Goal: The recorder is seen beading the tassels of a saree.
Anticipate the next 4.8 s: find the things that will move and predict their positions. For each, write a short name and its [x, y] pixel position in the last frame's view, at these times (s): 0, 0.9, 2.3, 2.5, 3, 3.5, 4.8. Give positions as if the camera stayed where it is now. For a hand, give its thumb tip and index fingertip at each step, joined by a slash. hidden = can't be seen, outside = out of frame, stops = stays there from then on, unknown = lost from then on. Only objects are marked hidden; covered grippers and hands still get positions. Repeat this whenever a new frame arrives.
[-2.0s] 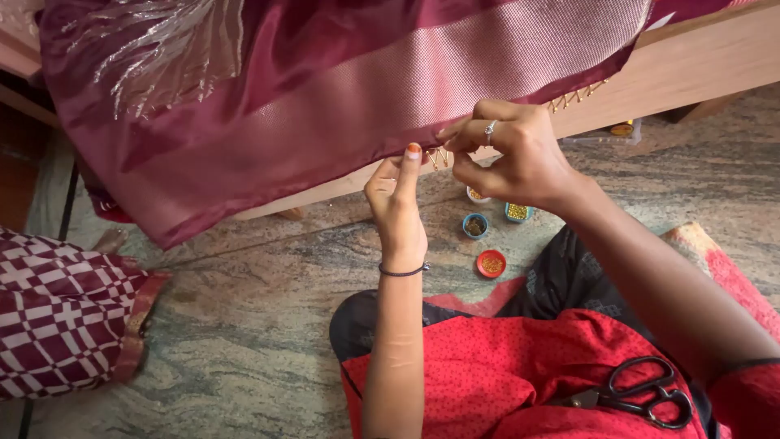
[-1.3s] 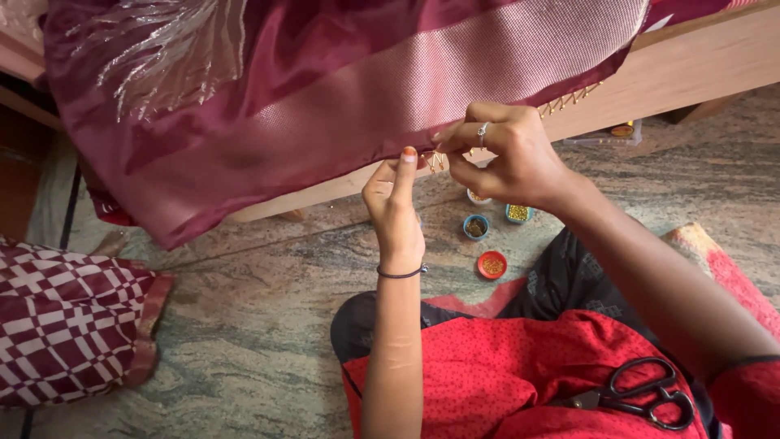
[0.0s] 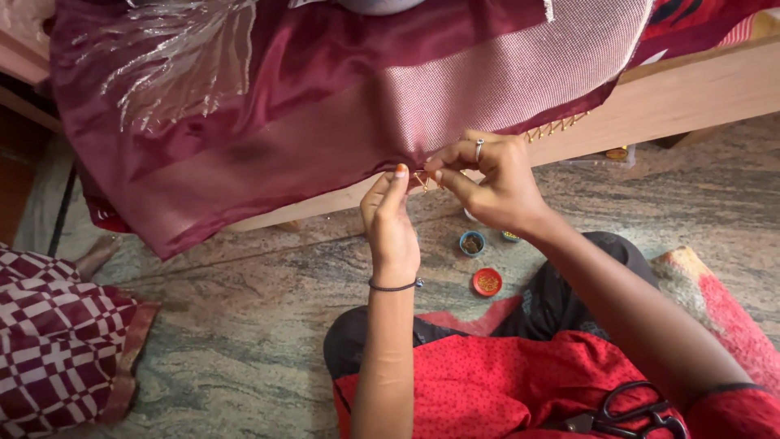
threaded sewing needle: [420, 172] [421, 175] [425, 162] [430, 157] [437, 135] [440, 162] [456, 171]
maroon silk saree: [317, 104] [320, 107] [337, 102] [347, 106] [356, 98] [348, 99] [344, 111]
left hand: [398, 171]/[411, 176] [398, 172]/[411, 179] [425, 167]/[427, 176] [434, 167]/[432, 173] [430, 170]/[436, 176] [435, 171]/[445, 177] [439, 183]/[444, 191]
right hand: [442, 174]/[434, 168] [441, 175]/[435, 171] [433, 164]/[429, 158] [436, 159]/[438, 159] [436, 127]/[436, 129] [448, 154]/[441, 150] [468, 174]/[464, 166]

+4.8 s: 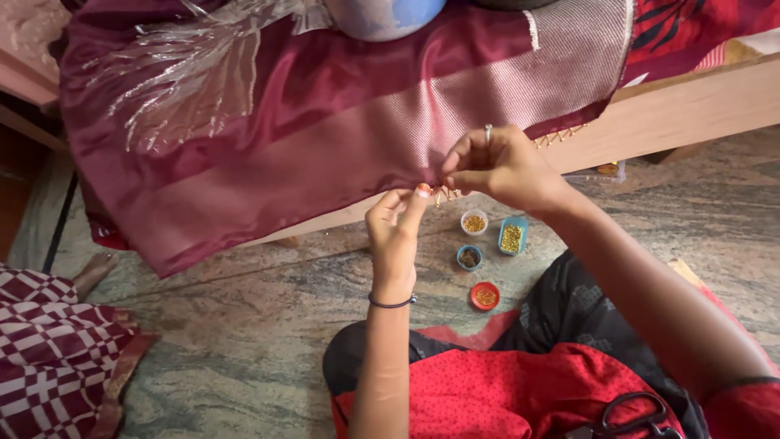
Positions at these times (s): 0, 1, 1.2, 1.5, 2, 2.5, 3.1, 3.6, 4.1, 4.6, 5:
threaded sewing needle: [440, 178] [431, 170] [429, 171] [428, 168] [426, 168] [416, 179] [423, 188] [431, 191] [410, 198] stops
maroon silk saree: [329, 122] [331, 127] [328, 126] [328, 127] [321, 125] [320, 124] [316, 119] [305, 120] stops
left hand: [424, 190]/[429, 198] [424, 189]/[430, 194] [424, 188]/[431, 192] [426, 188]/[432, 195] [421, 187]/[427, 197] [419, 189]/[425, 196] [409, 187]/[422, 188] [390, 207]/[387, 197] [399, 214]/[399, 201] [389, 183]/[398, 179] [405, 190]/[408, 185]
right hand: [451, 180]/[447, 173] [446, 166]/[438, 164] [443, 166]/[435, 164] [440, 164]/[430, 161] [440, 179]/[431, 162] [443, 172]/[436, 162] [436, 191]/[432, 184] [439, 195]/[436, 191] [418, 199]/[415, 200] stops

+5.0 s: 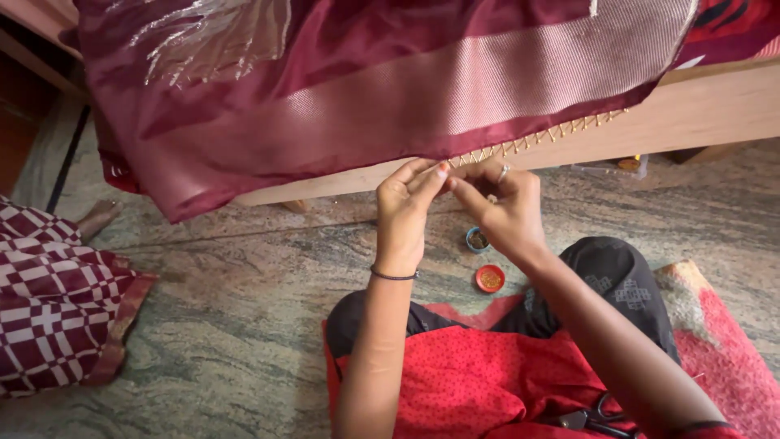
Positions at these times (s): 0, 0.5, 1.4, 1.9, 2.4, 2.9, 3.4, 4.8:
threaded sewing needle: [447, 178] [452, 159] [448, 165] [452, 163] [450, 165] [456, 167] [461, 192] [463, 173]
maroon silk saree: [347, 76] [348, 75] [350, 73] [347, 72] [348, 72] [347, 72] [342, 73] [339, 95]
left hand: [439, 168]/[442, 163] [432, 174]/[434, 161] [442, 175]/[445, 161] [445, 175]/[450, 160] [446, 173]/[449, 161] [451, 176]/[454, 160] [455, 186]/[459, 182] [450, 162]/[462, 168]
right hand: [454, 181]/[454, 176] [466, 160]/[464, 152] [461, 164]/[458, 164] [470, 163]/[468, 161] [486, 166]/[487, 159] [474, 162]/[478, 154] [473, 203]/[468, 199] [474, 178]/[469, 172]

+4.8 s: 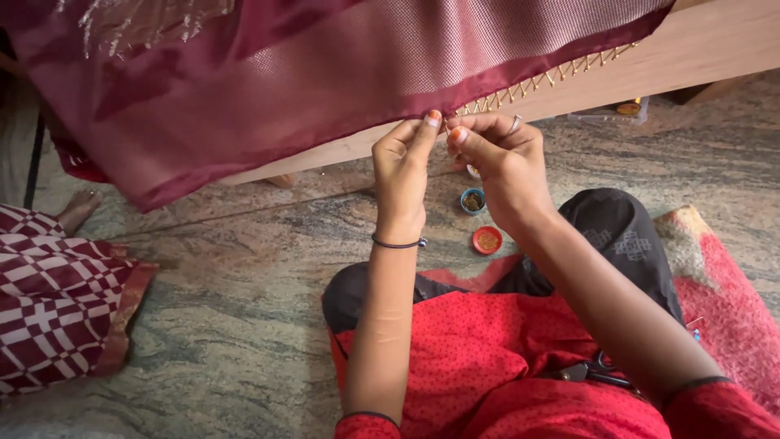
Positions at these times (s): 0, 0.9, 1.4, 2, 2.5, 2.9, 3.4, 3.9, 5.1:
threaded sewing needle: [447, 128] [449, 128] [461, 113] [451, 124] [450, 126] [449, 126] [448, 126] [450, 110] [477, 108]
maroon silk saree: [305, 49] [308, 38] [310, 44] [309, 44] [311, 45] [308, 44] [314, 41] [321, 28] [331, 31]
left hand: [433, 118]/[446, 124] [436, 116]/[446, 129] [436, 116]/[448, 125] [437, 115]/[451, 129] [437, 116]/[450, 132] [437, 116]/[448, 132] [437, 117]/[448, 133] [439, 116]/[450, 130] [460, 135]/[454, 123]
right hand: [459, 133]/[454, 127] [462, 130]/[462, 126] [466, 126]/[464, 119] [463, 128]/[463, 129] [462, 130]/[464, 135] [458, 131]/[464, 137] [457, 133]/[460, 135] [456, 123]/[455, 117] [498, 91]/[499, 97]

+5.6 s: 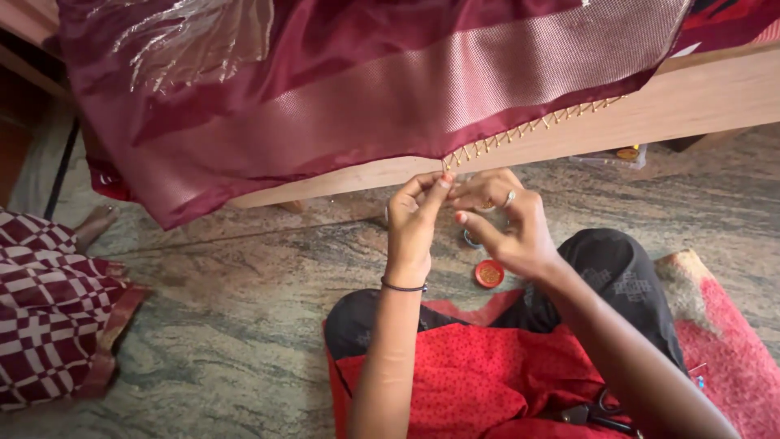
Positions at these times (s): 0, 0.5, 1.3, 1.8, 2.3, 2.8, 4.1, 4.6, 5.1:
black-handled scissors: [592, 415] [592, 415] [592, 415] [592, 415] [592, 415] [592, 415] [568, 247] [560, 232] [570, 290]
threaded sewing needle: [447, 190] [449, 215] [461, 198] hidden hidden hidden [440, 221] hidden hidden
maroon silk saree: [335, 76] [334, 79] [328, 78] [327, 83] [329, 94] [341, 82] stops
left hand: [445, 180]/[451, 178] [446, 186]/[451, 185] [451, 196]/[446, 204] [449, 187]/[454, 193] [448, 185]/[455, 196] [436, 186]/[443, 189] [436, 203]/[444, 207] [440, 206]/[444, 205] [429, 211]/[435, 205]
right hand: [461, 216]/[458, 202] [454, 170]/[445, 172] [455, 174]/[447, 176] [455, 168]/[450, 171] [453, 166]/[454, 173] [593, 400]/[593, 391] [616, 288]/[615, 294] [607, 276]/[622, 281] [622, 330]/[631, 324]

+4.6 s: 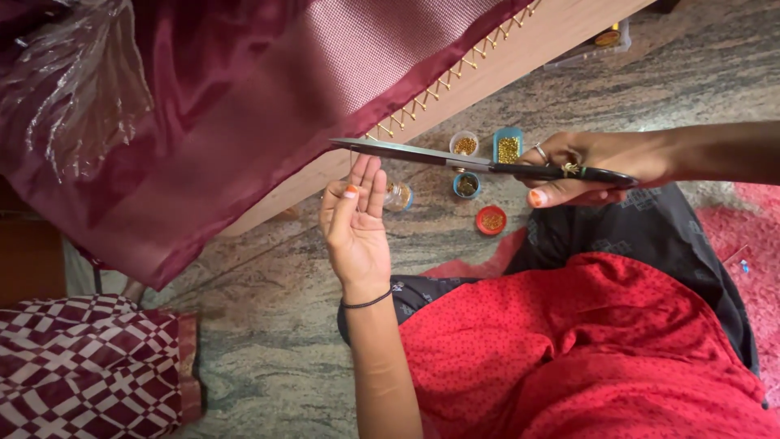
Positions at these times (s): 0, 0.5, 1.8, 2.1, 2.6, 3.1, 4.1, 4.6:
black-handled scissors: [490, 166] [539, 213] [593, 348] stops
maroon silk saree: [225, 104] [225, 104] [225, 104] [227, 113] [217, 98] [227, 102] outside hidden
left hand: [350, 190]/[352, 189] [354, 194]/[360, 185] [373, 137]/[369, 125] [341, 127]/[336, 112] [294, 143]/[304, 128] [323, 135]/[304, 118] [444, 163]/[444, 152] [477, 155]/[478, 146]
right hand: [531, 203]/[557, 198] [586, 243]/[599, 231] [712, 170]/[701, 173] [690, 220]/[698, 222] [677, 213]/[686, 222] [690, 209]/[697, 213] outside [749, 262]/[761, 224]

